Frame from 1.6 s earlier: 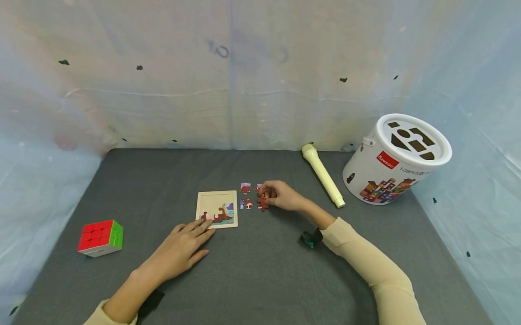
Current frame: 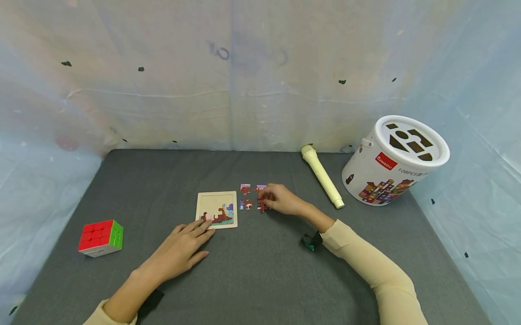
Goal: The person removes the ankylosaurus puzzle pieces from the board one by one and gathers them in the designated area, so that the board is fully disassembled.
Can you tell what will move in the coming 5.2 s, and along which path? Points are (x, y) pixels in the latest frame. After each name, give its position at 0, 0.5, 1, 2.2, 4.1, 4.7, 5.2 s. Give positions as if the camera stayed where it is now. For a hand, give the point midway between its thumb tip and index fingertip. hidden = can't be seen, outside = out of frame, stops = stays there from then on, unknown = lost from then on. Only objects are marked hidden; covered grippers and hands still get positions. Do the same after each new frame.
right hand: (257, 202) (255, 207) (255, 205) (256, 205) (222, 212) (220, 215) (222, 220)

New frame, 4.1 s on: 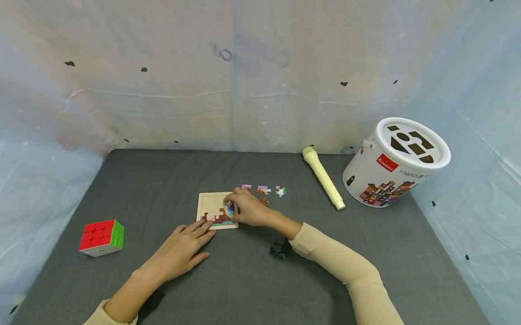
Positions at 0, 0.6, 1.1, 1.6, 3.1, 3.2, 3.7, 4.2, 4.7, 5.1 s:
blue and orange dinosaur-tail puzzle piece: (229, 209) (230, 210) (229, 210) (230, 208) (231, 204) (232, 204) (256, 200) (281, 203) stops
right hand: (223, 212) (221, 216) (223, 220) (220, 214) (224, 202) (225, 200) (249, 197) (274, 201) stops

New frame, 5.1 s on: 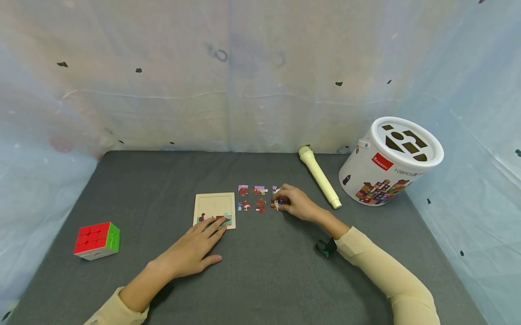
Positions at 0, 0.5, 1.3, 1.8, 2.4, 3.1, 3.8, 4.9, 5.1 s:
red and green corner puzzle piece: (202, 218) (202, 218) (202, 218) (202, 218) (201, 222) (201, 222) (201, 221) (209, 218) (225, 215)
right hand: (271, 205) (272, 206) (270, 202) (228, 204) (193, 220) (194, 224) (195, 222) (203, 213) (220, 212)

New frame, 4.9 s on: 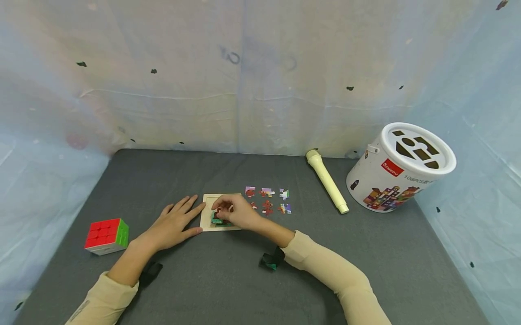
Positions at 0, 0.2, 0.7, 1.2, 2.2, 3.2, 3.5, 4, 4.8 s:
red and green corner puzzle piece: (217, 218) (233, 215) (252, 222) (252, 221) (249, 223) hidden hidden hidden hidden
right hand: (211, 213) (227, 212) (246, 220) (243, 224) (242, 226) (217, 223) stops

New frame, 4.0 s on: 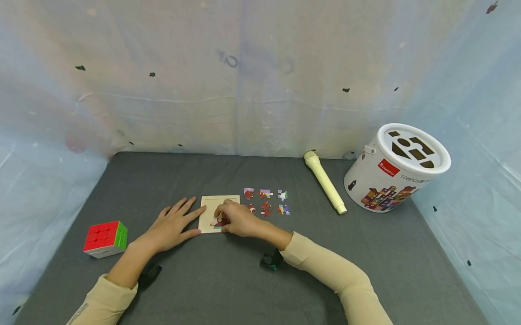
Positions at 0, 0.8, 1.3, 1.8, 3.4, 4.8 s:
red dinosaur-legs edge puzzle piece: (219, 223) (219, 223) (219, 223) (221, 222) (264, 224) (266, 225)
right hand: (213, 226) (214, 226) (215, 221) (218, 218) (260, 227) (253, 221)

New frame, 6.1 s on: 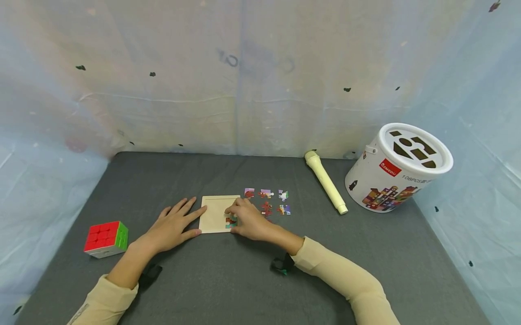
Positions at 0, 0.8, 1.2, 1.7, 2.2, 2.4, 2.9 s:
teal corner puzzle piece: (231, 222) (231, 222) (231, 222) (270, 212) (283, 222) (284, 223) hidden
right hand: (223, 225) (223, 227) (224, 222) (264, 211) (278, 221) (276, 224) unknown

